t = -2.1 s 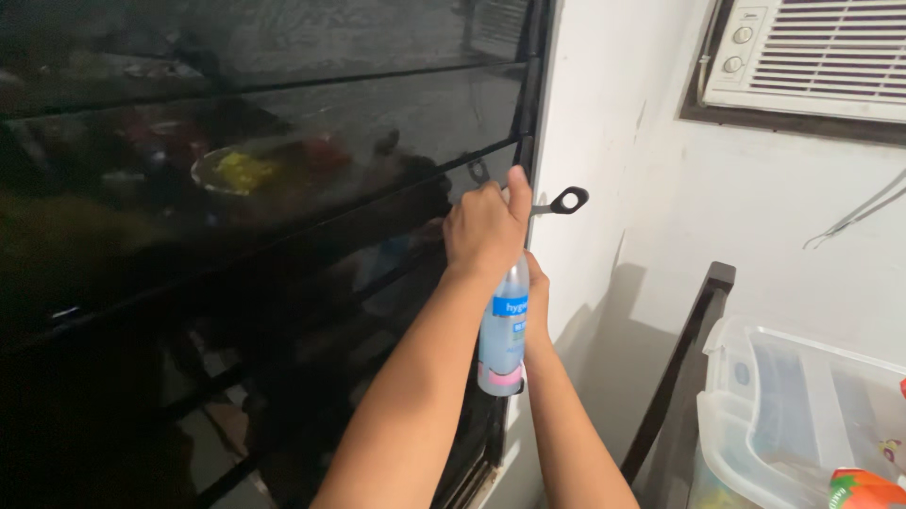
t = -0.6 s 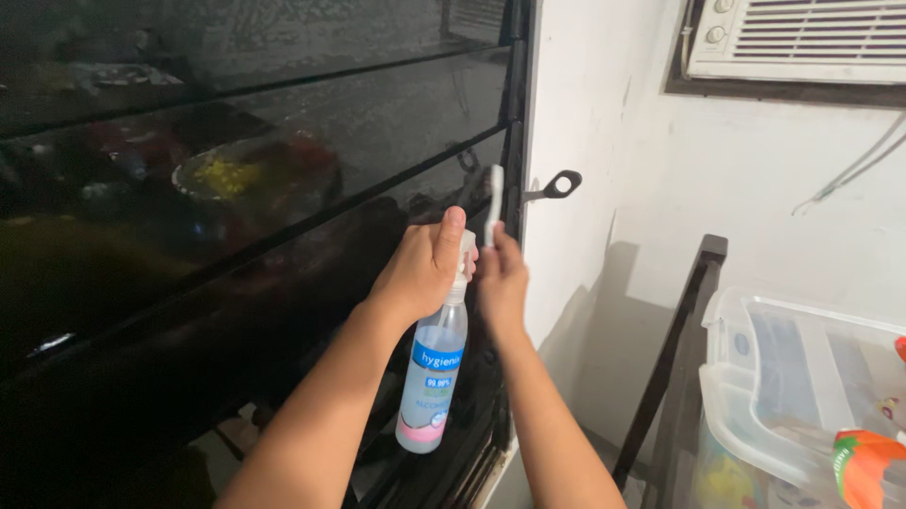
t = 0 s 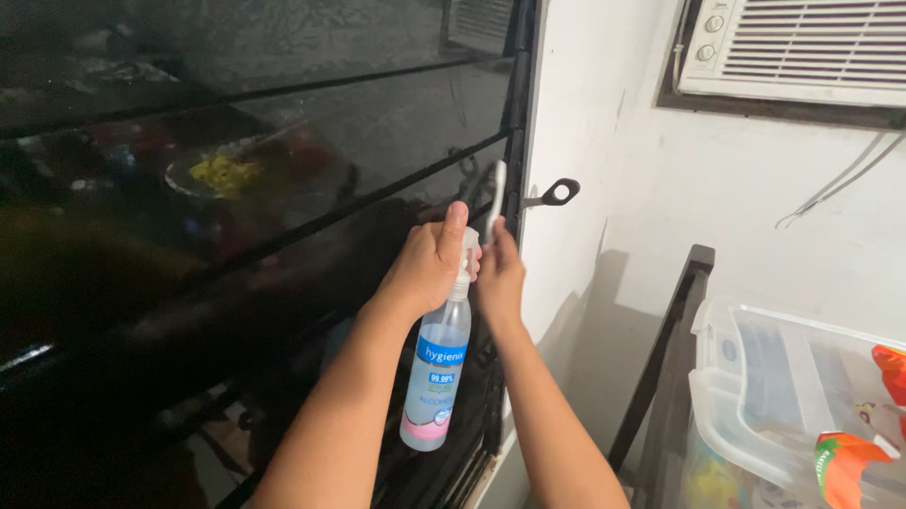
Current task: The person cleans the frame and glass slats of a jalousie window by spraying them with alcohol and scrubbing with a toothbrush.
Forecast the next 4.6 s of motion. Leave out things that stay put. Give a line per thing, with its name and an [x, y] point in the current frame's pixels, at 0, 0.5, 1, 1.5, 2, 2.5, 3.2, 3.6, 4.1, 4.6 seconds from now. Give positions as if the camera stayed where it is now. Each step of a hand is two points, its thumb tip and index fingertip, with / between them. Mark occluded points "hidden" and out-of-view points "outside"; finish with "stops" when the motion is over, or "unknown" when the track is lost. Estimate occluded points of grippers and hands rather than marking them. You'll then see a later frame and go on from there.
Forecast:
clear alcohol spray bottle with blue label: [442, 349] [444, 349] [443, 355] [446, 353] [449, 349] [440, 349] [441, 346] [443, 344] [447, 363] [424, 384]
white toothbrush: [494, 215] [502, 220] [503, 197] [504, 218] [498, 194] [489, 215] [483, 225] [469, 219] [483, 226] [457, 218]
left hand: [460, 203]/[475, 263] [458, 201]/[474, 260] [457, 202]/[473, 265] [464, 200]/[478, 261] [466, 201]/[482, 261] [454, 200]/[469, 259] [457, 201]/[477, 252] [453, 200]/[470, 257] [440, 218]/[465, 259] [406, 236]/[438, 278]
right hand: [489, 249]/[499, 224] [497, 250]/[507, 222] [498, 233]/[509, 204] [494, 247]/[502, 219] [495, 235]/[503, 203] [480, 256]/[489, 223] [477, 273]/[485, 240] [474, 279]/[477, 247] [478, 263]/[485, 230] [459, 264]/[467, 228]

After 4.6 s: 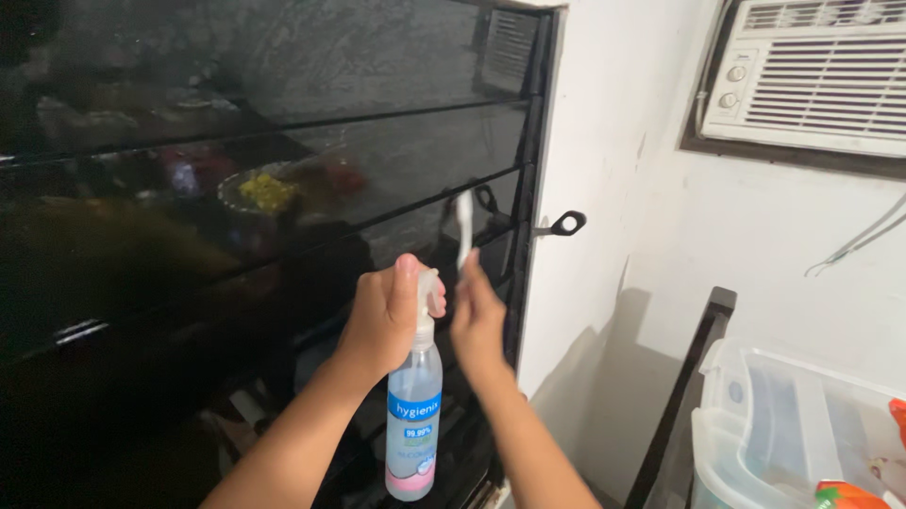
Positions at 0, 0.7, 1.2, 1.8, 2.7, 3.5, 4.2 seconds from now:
clear alcohol spray bottle with blue label: [415, 396] [406, 401] [389, 430] [348, 484] [342, 496] [354, 489] [335, 490]
white toothbrush: [466, 245] [441, 248] [481, 264] [427, 315] [460, 307] [423, 302] [437, 265]
left hand: [407, 257]/[438, 298] [399, 263]/[420, 295] [384, 289]/[411, 319] [343, 338]/[377, 360] [360, 373]/[373, 364] [350, 352]/[361, 359] [280, 336]/[353, 351]
right hand: [466, 288]/[475, 254] [450, 291]/[456, 256] [477, 303]/[485, 268] [435, 350]/[438, 319] [454, 348]/[462, 316] [425, 349]/[432, 312] [435, 316]/[442, 280]

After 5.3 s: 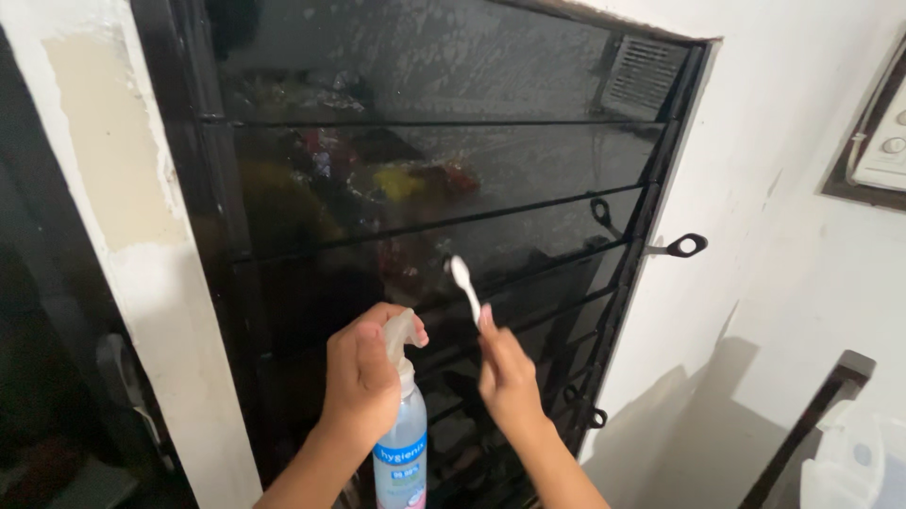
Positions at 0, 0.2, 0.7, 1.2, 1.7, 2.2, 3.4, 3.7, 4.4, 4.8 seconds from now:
clear alcohol spray bottle with blue label: [403, 436] [399, 441] [386, 452] outside outside outside outside outside outside outside
white toothbrush: [473, 300] [514, 275] [426, 316] [466, 304] [371, 324] [377, 355] [480, 327] [495, 341] [431, 355] [366, 358]
left hand: [366, 318]/[417, 340] [369, 320]/[416, 347] [354, 335]/[405, 346] [274, 377]/[356, 392] [157, 444]/[280, 431] outside/[242, 454] [221, 463]/[309, 425] [240, 468]/[319, 426] [235, 479]/[307, 424] [210, 505]/[296, 424]
right hand: [499, 342]/[494, 305] [515, 327]/[517, 290] [456, 354]/[446, 321] [463, 350]/[465, 313] [392, 386]/[382, 349] [383, 403]/[370, 373] [479, 380]/[482, 342] [491, 392]/[496, 351] [435, 407]/[444, 370] [385, 406]/[383, 369]

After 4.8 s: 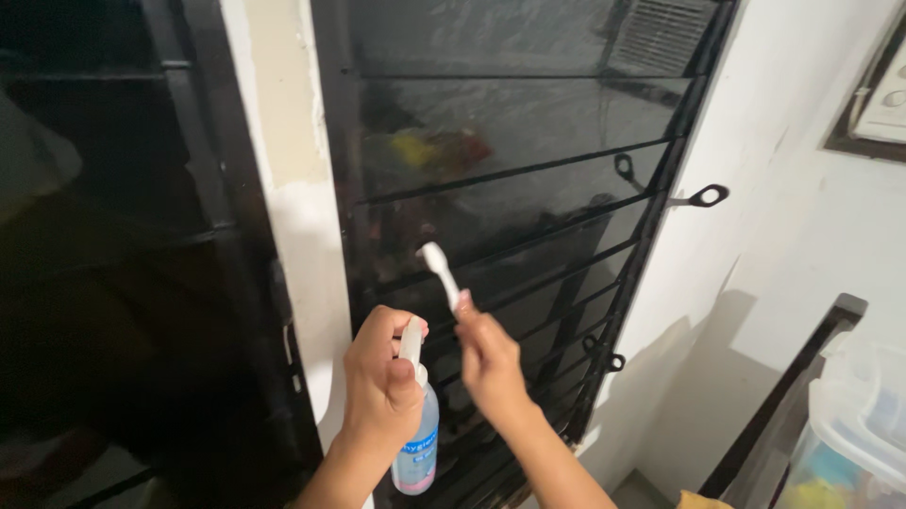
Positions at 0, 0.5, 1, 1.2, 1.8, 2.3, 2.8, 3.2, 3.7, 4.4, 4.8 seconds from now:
clear alcohol spray bottle with blue label: [420, 427] [421, 432] [469, 399] [489, 389] [500, 401] [482, 432] [466, 409] [458, 423] [455, 415] [458, 411] [455, 419]
white toothbrush: [450, 286] [450, 313] [480, 275] [486, 275] [476, 283] [463, 317] [447, 317] [431, 322] [436, 309] [438, 356] [447, 350]
left hand: [401, 368]/[418, 330] [406, 383]/[419, 342] [452, 356]/[446, 326] [475, 341]/[461, 323] [487, 351]/[463, 334] [474, 363]/[456, 344] [487, 330]/[449, 316] [451, 343]/[439, 344] [460, 324]/[442, 332] [461, 324]/[449, 325] [466, 326]/[450, 326]
right hand: [468, 327]/[468, 293] [466, 348]/[462, 320] [519, 303]/[493, 274] [527, 296]/[500, 267] [507, 308]/[492, 279] [473, 360]/[471, 328] [455, 363]/[454, 328] [444, 370]/[442, 338] [459, 350]/[451, 323] [447, 384]/[445, 356] [456, 382]/[454, 349]

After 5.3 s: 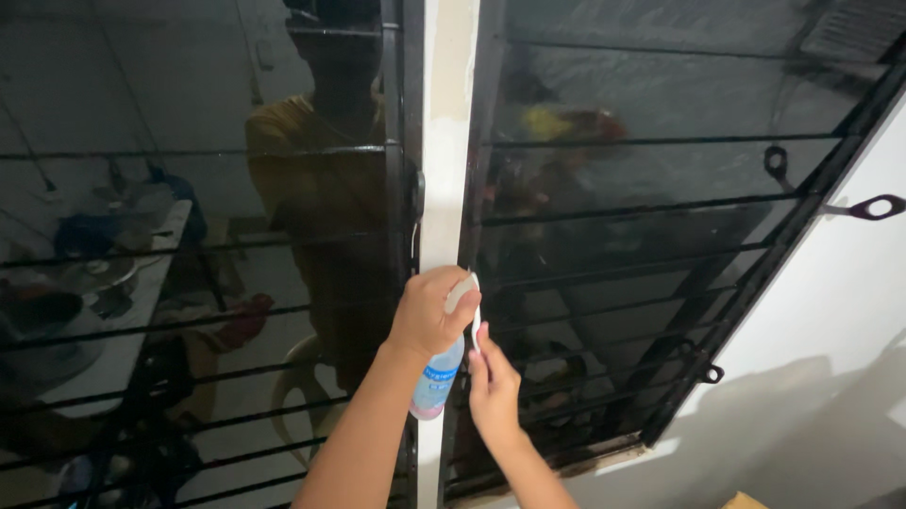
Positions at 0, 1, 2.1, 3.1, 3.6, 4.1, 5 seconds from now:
clear alcohol spray bottle with blue label: [442, 363] [438, 366] [436, 367] [441, 366] [465, 354] [474, 354] [473, 347]
white toothbrush: [476, 318] [478, 282] [481, 292] [510, 294] [549, 287] [555, 289] [525, 290]
left hand: [476, 289]/[469, 285] [475, 296]/[467, 290] [474, 297]/[466, 292] [474, 293]/[465, 292] [515, 279]/[498, 266] [523, 295]/[499, 278] [515, 281]/[500, 266]
right hand: [474, 351]/[481, 323] [476, 331]/[482, 302] [481, 333]/[486, 307] [515, 322]/[518, 301] [544, 323]/[550, 300] [543, 325]/[555, 300] [535, 325]/[540, 298]

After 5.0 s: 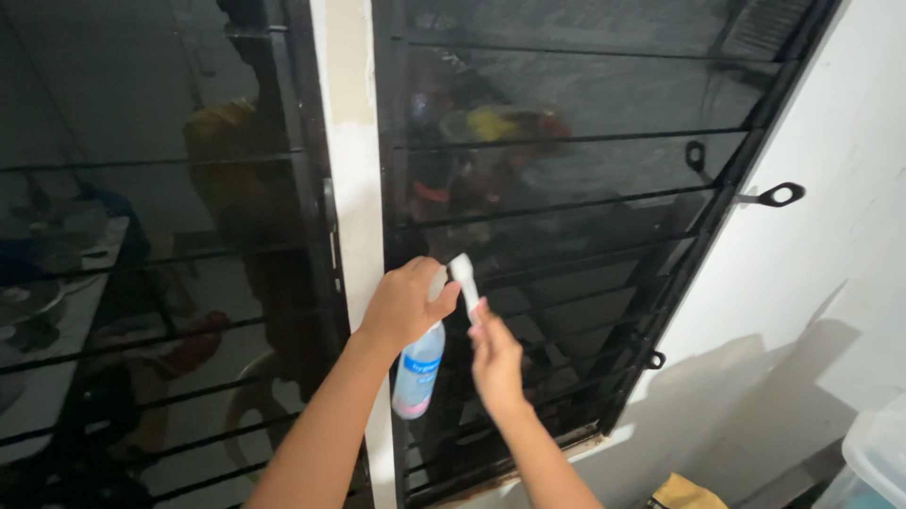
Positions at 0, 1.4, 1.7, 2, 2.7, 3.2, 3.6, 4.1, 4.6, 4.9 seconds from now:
clear alcohol spray bottle with blue label: [422, 355] [422, 375] [417, 374] [420, 373] [419, 386] [418, 386] [417, 387] [419, 386] stops
white toothbrush: [470, 294] [508, 288] [468, 295] [491, 267] [473, 293] [502, 254] [483, 258] [449, 293] [523, 278] [503, 296]
left hand: [456, 286]/[442, 273] [459, 323]/[435, 303] [458, 333]/[432, 310] [456, 341]/[431, 314] [457, 341]/[429, 326] [456, 342]/[425, 328] [455, 345]/[427, 329] [458, 344]/[429, 327] stops
right hand: [483, 327]/[484, 300] [514, 321]/[511, 294] [491, 322]/[481, 294] [511, 301]/[503, 271] [504, 311]/[491, 285] [515, 290]/[504, 259] [508, 291]/[494, 261] [495, 313]/[470, 288] [523, 308]/[521, 288] [518, 325]/[514, 300]

